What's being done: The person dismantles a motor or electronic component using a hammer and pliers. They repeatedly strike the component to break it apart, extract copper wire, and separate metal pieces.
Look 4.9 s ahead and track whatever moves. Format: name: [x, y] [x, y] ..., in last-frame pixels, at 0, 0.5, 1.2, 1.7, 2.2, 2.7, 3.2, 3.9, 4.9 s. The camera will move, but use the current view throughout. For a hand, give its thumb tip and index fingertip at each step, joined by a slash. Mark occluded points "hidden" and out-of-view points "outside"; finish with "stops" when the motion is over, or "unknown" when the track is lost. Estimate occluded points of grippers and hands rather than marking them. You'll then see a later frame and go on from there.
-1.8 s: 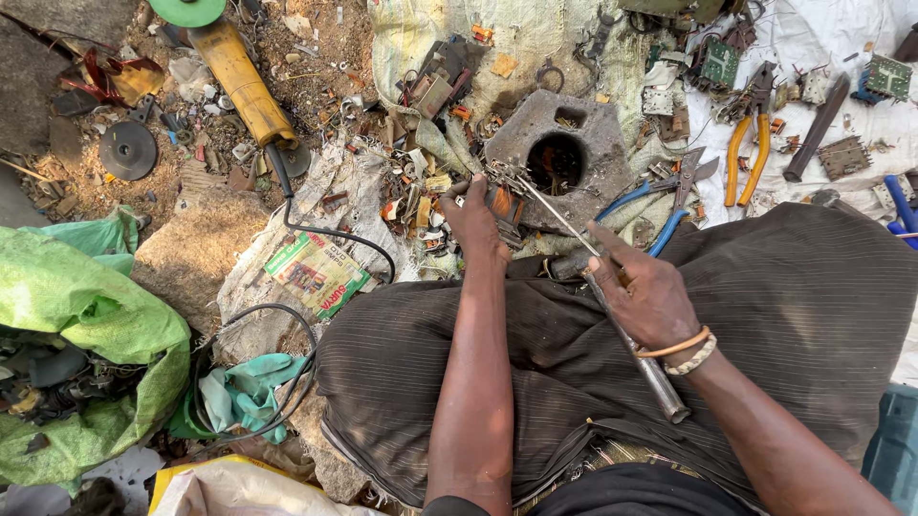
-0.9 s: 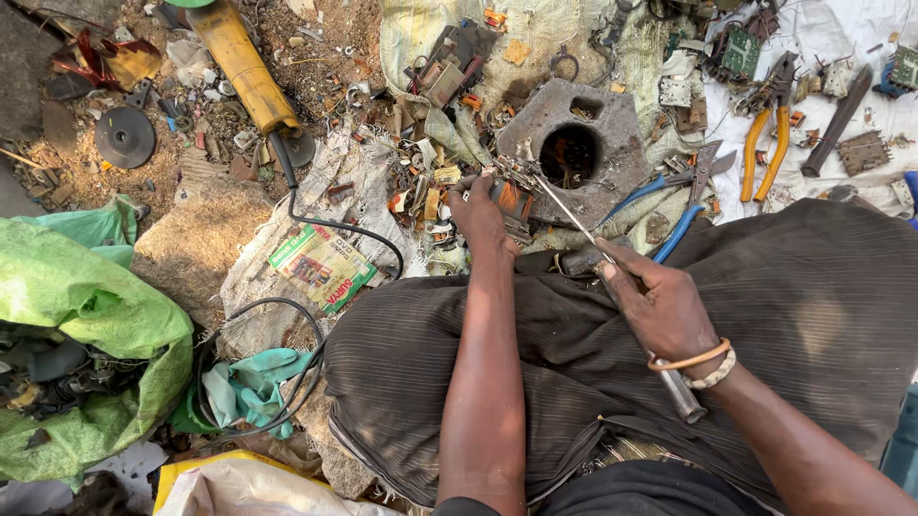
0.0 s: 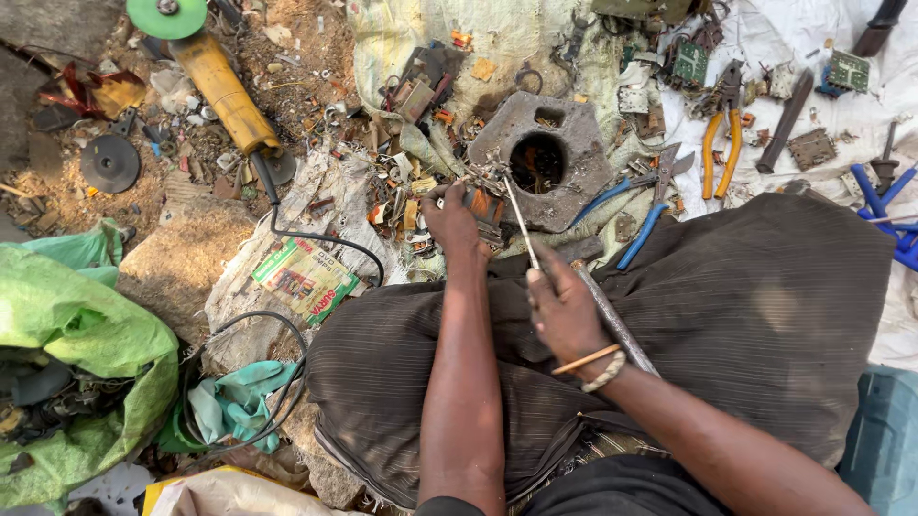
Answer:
orange-handled screwdriver: [532, 258] [520, 269] [512, 135] [581, 188] [621, 225] [601, 228] [621, 219] [609, 229] [540, 156]
copper-wound component with white plastic frame: [485, 204] [488, 207] [477, 197] [461, 196] [437, 209] stops
small plastic collar with metal clamp: [489, 175] [491, 181] [495, 168] [551, 180] [565, 225] [551, 217] [563, 212] [563, 225] [456, 208]
left hand: [460, 185]/[449, 185] [456, 190]/[450, 193] [453, 179]/[444, 179] [450, 183]/[437, 173] [552, 221]/[558, 202] [540, 212]/[542, 195] [559, 224]/[551, 192] [555, 233]/[554, 206] [426, 190]/[442, 184]
right hand: [524, 274]/[525, 241] [516, 280]/[518, 261] [511, 144]/[512, 153] [572, 184]/[572, 182] [588, 222]/[581, 208] [573, 217]/[562, 200] [582, 220]/[580, 199] [563, 249]/[571, 208] [576, 64]/[571, 51]

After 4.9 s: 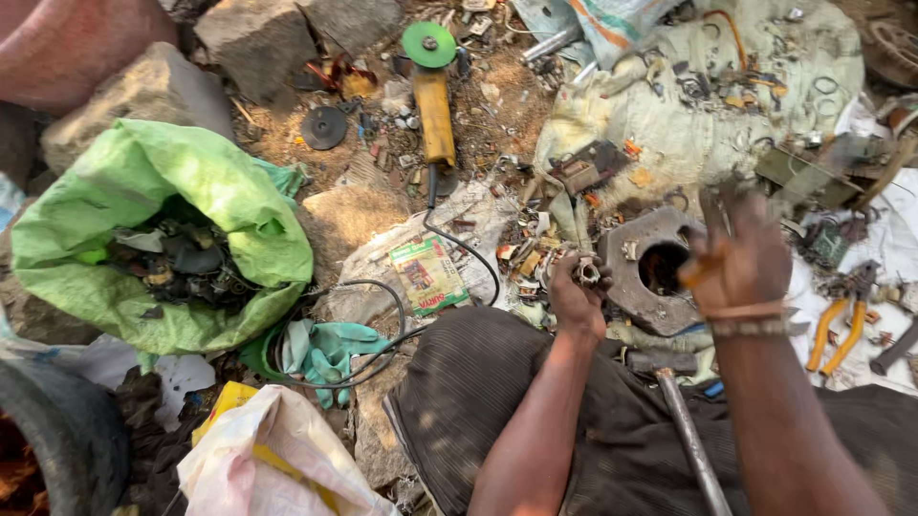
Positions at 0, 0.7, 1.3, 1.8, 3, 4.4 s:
orange-handled screwdriver: [710, 244] [733, 393] [884, 335] [858, 340] stops
copper-wound component with white plastic frame: [564, 267] [564, 267] [564, 267] [576, 265] [649, 297] [651, 288]
small plastic collar with metal clamp: [585, 271] [414, 223] hidden hidden hidden hidden
left hand: [568, 246]/[583, 248] [373, 217]/[387, 207] [575, 234]/[565, 195] [556, 286]/[579, 240] [625, 258]/[608, 237] [621, 287]/[636, 280]
right hand: [755, 195]/[748, 186] [734, 363]/[725, 350] [859, 328]/[895, 310] [622, 261]/[635, 236] [664, 289]/[670, 273] [681, 428]/[670, 406]

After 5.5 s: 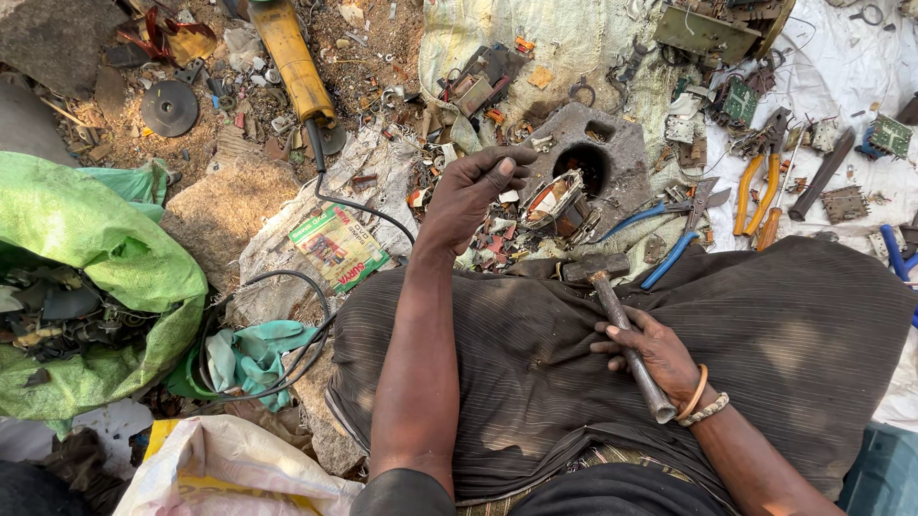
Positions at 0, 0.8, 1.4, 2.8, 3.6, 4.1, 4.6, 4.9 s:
steel-handled hammer: [624, 330] [601, 320] [614, 326] [581, 232] [606, 331] [592, 332] stops
left hand: [512, 165]/[527, 157] [14, 444]/outside [538, 221]/[527, 203] [538, 216]/[542, 211] [560, 236]/[575, 222] [578, 228]/[561, 208] [584, 225]/[552, 219] [584, 231]/[556, 217]
right hand: [615, 328]/[611, 307] [596, 312]/[591, 296] [611, 309]/[598, 305] [593, 273]/[598, 271] [602, 324]/[602, 336] [543, 280]/[522, 269] [565, 153]/[573, 152] [501, 134]/[516, 129]

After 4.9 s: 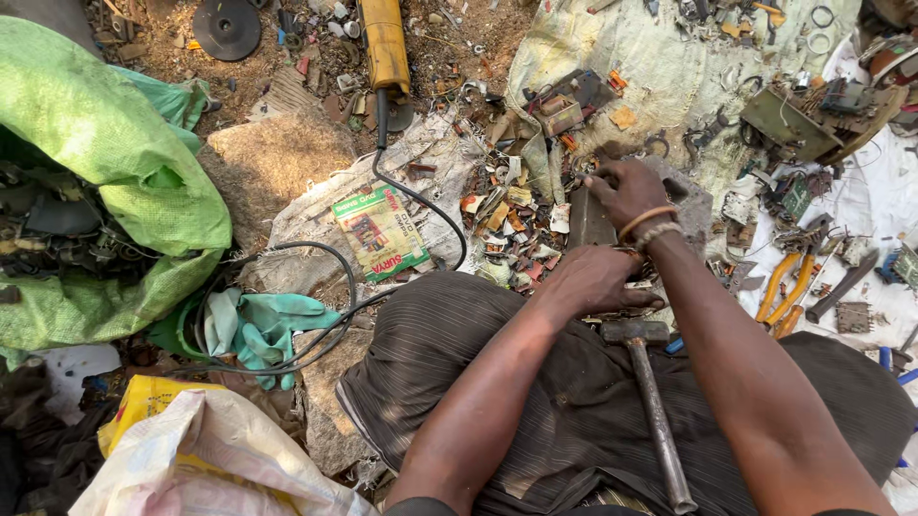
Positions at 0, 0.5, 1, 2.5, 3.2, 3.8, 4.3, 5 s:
steel-handled hammer: [654, 409] [654, 409] [654, 409] [654, 409] [658, 397] [674, 410] [700, 334] [861, 316]
copper-wound component with white plastic frame: [631, 272] [634, 265] [637, 257] [671, 280] [655, 281] [649, 254] [649, 253] [642, 239]
left hand: [658, 304]/[625, 278] [673, 290]/[649, 267] [657, 274]/[630, 265] [672, 259]/[658, 244] [629, 324]/[669, 241] [623, 307]/[637, 211] [620, 304]/[621, 209] [628, 308]/[608, 205]
right hand: [589, 179]/[601, 177] [696, 202]/[684, 159] [712, 304]/[711, 289] [631, 315]/[705, 281] [643, 453]/[669, 412] [662, 389]/[656, 374] [713, 332]/[693, 336] [819, 353]/[791, 364]

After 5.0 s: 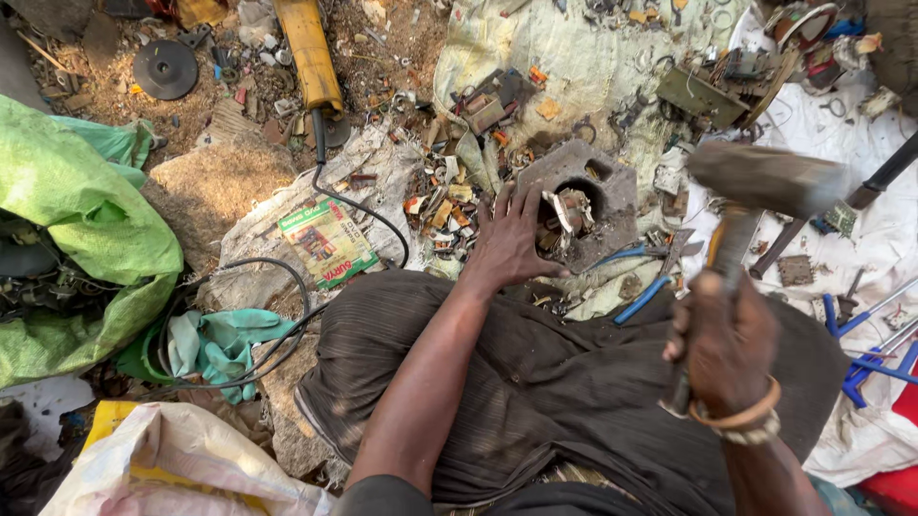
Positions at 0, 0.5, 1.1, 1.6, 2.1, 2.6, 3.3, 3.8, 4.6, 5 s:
steel-handled hammer: [729, 247] [633, 278] [703, 263] [767, 248] [797, 226] [674, 304] [595, 367] stops
copper-wound component with white plastic frame: [567, 215] [560, 228] [568, 228] [566, 225] [568, 227] [568, 235] [579, 219] [577, 208] [577, 240] [563, 228]
left hand: [563, 282]/[532, 188] [570, 271]/[534, 187] [572, 274]/[538, 189] [564, 272]/[538, 191] [565, 275]/[537, 193] [571, 284]/[545, 193] [583, 267]/[585, 236] [592, 248]/[600, 219] [575, 196]/[568, 201] [539, 176]/[540, 199]
right hand: [707, 288]/[691, 304] [623, 291]/[618, 314] [674, 291]/[658, 299] [705, 280]/[687, 278] [728, 263]/[706, 265] [663, 317]/[648, 341] [594, 303]/[611, 287] [708, 219]/[719, 207] [563, 258]/[589, 223] [585, 253]/[596, 233]

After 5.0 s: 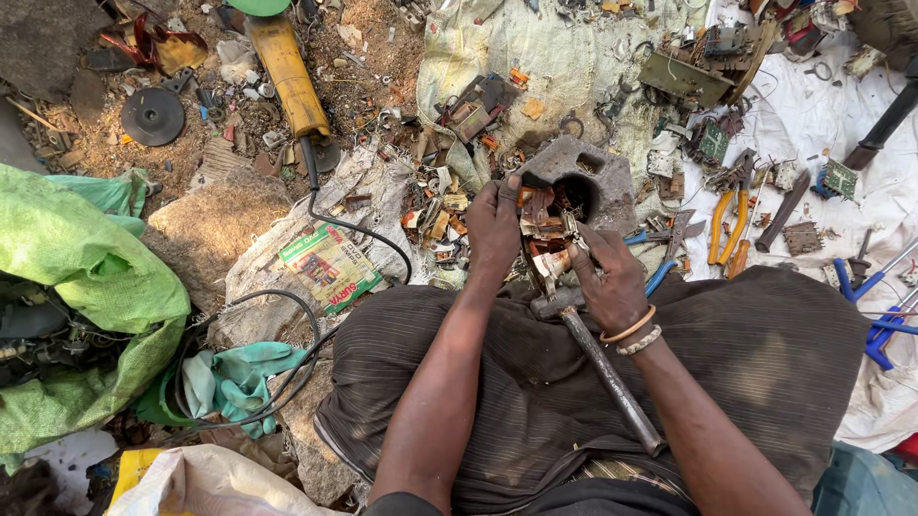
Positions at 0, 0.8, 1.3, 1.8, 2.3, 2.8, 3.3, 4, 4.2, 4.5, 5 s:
copper-wound component with white plastic frame: [546, 226] [558, 239] [554, 243] [555, 231] [558, 234] [560, 233] [552, 233] [556, 266] [559, 262] [575, 253] [576, 271]
loop of copper wire: hidden hidden hidden hidden hidden hidden hidden hidden hidden [583, 228] [504, 183]
left hand: [516, 178]/[521, 199] [549, 197]/[532, 209] [549, 196]/[534, 195] [550, 192]/[539, 201] [555, 199]/[548, 207] [555, 196]/[544, 203] [533, 191]/[528, 196] [474, 177]/[486, 191] [487, 176]/[484, 179] [578, 230]/[568, 212] [481, 170]/[486, 177]
right hand: [571, 250]/[581, 229] [573, 233]/[559, 217] [721, 188]/[742, 170] [545, 254]/[579, 202] [559, 226]/[578, 226] [564, 220]/[581, 228] [573, 265]/[575, 229] [596, 277]/[590, 261] [590, 261]/[585, 245] [585, 247]/[585, 239] [601, 266]/[598, 249]

